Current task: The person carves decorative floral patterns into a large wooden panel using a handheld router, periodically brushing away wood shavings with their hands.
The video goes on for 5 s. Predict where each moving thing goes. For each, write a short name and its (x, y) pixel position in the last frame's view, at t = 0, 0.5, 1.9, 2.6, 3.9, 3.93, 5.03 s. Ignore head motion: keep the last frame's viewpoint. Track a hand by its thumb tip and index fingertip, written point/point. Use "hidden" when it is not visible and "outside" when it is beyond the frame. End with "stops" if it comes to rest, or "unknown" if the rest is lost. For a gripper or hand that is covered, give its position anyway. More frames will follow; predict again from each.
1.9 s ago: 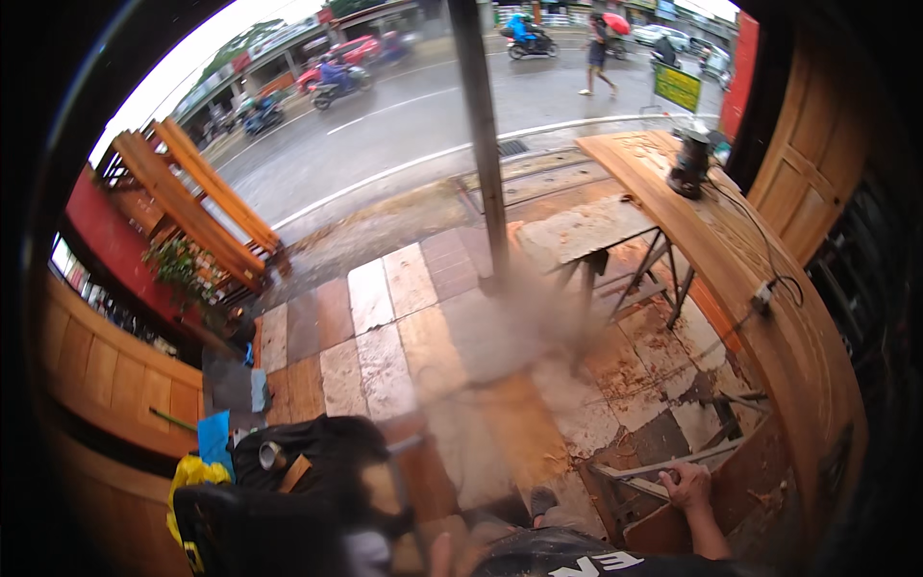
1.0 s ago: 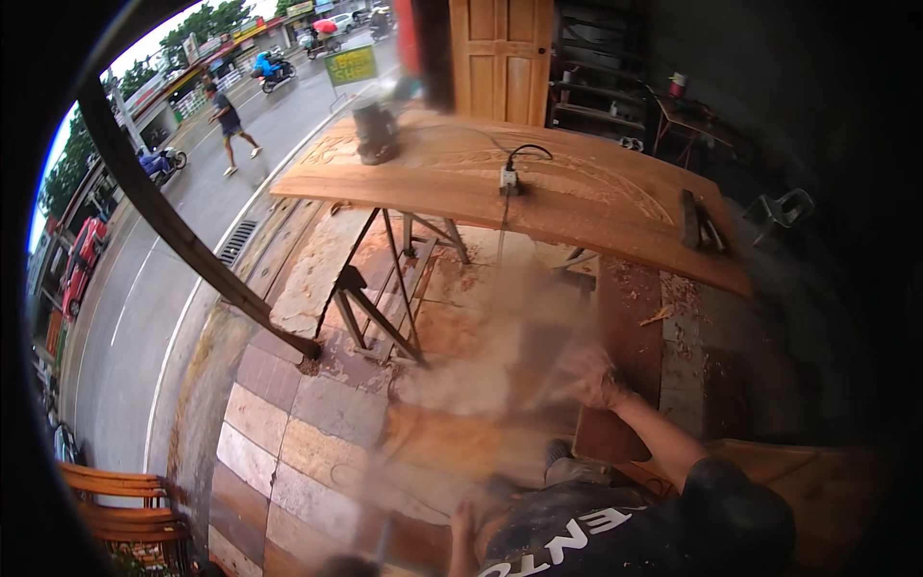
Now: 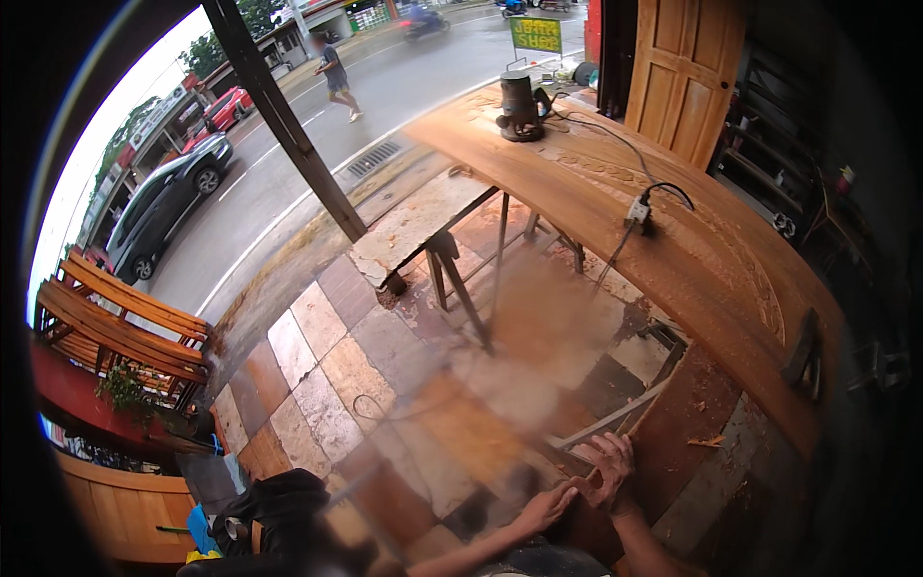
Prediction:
left hand: (574, 494)/(575, 479) (576, 489)/(576, 483) (552, 492)/(542, 498) (670, 457)/(671, 425) (699, 422)/(690, 391) (696, 421)/(687, 391) (809, 317)/(795, 304)
right hand: (571, 480)/(587, 448) (571, 482)/(587, 451) (670, 556)/(671, 556) (681, 552)/(678, 553) (748, 540)/(739, 544) (750, 538)/(742, 542) (827, 433)/(823, 439)

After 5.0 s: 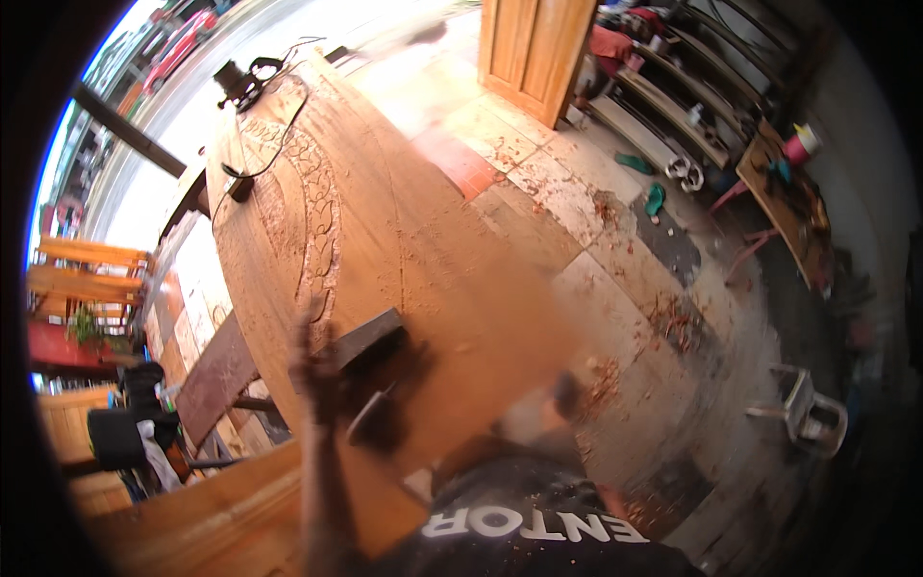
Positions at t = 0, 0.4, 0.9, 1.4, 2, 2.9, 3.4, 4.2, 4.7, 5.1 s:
left hand: (329, 328)/(314, 301) (492, 315)/(462, 287) (502, 325)/(469, 299) (498, 271)/(457, 262) (405, 235)/(374, 249) (422, 291)/(403, 314) (406, 236)/(394, 254) (372, 179)/(367, 196) (352, 161)/(343, 179) (338, 143)/(329, 164)
right hand: (596, 483)/(595, 486) (665, 359)/(664, 359) (589, 275)/(584, 272) (612, 206)/(614, 211) (540, 126)/(542, 132) (365, 61)/(362, 63) (285, 51)/(280, 55) (276, 75)/(269, 75) (266, 79)/(264, 73) (267, 78)/(265, 73)

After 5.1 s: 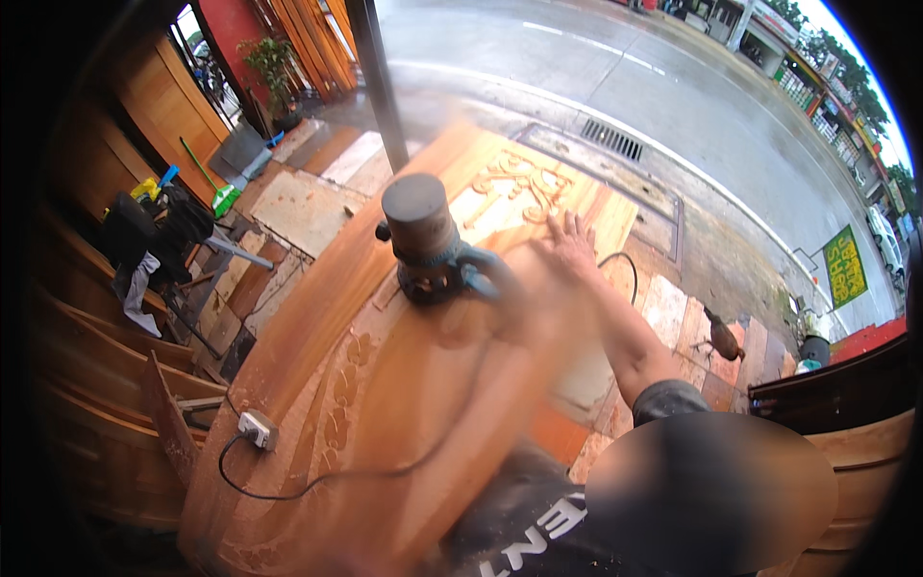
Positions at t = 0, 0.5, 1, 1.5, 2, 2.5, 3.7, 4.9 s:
left hand: (354, 555)/(331, 546) (353, 557)/(331, 550) (354, 558)/(333, 551) (353, 558)/(334, 551) (354, 560)/(333, 553) (352, 562)/(332, 557) (350, 554)/(322, 546) (341, 570)/(324, 566)

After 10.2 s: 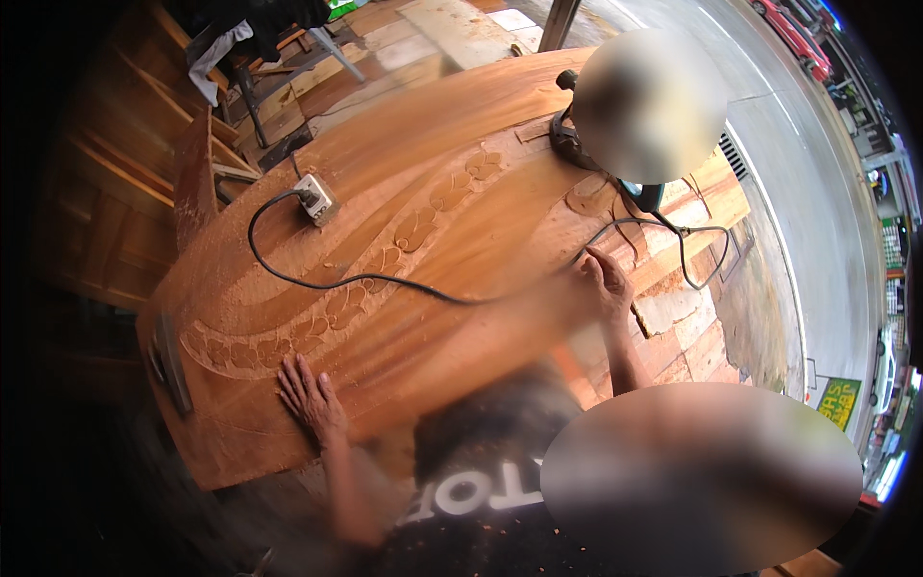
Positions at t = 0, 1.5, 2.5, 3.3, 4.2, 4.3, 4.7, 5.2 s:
right hand: (589, 262)/(587, 252) (573, 261)/(578, 254) (566, 261)/(571, 255) (575, 265)/(579, 256) stops

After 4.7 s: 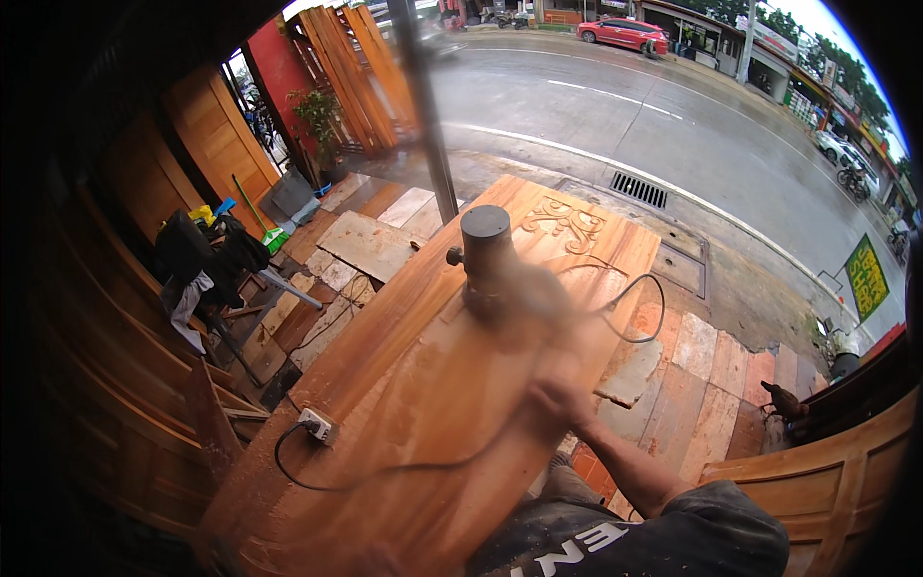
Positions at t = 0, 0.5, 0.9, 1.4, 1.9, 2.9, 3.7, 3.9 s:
left hand: (389, 557)/(381, 543) (388, 556)/(382, 543) (388, 556)/(382, 542) (392, 553)/(382, 543) (387, 554)/(371, 543) (350, 565)/(332, 559) (310, 570)/(295, 569) (308, 570)/(294, 567)

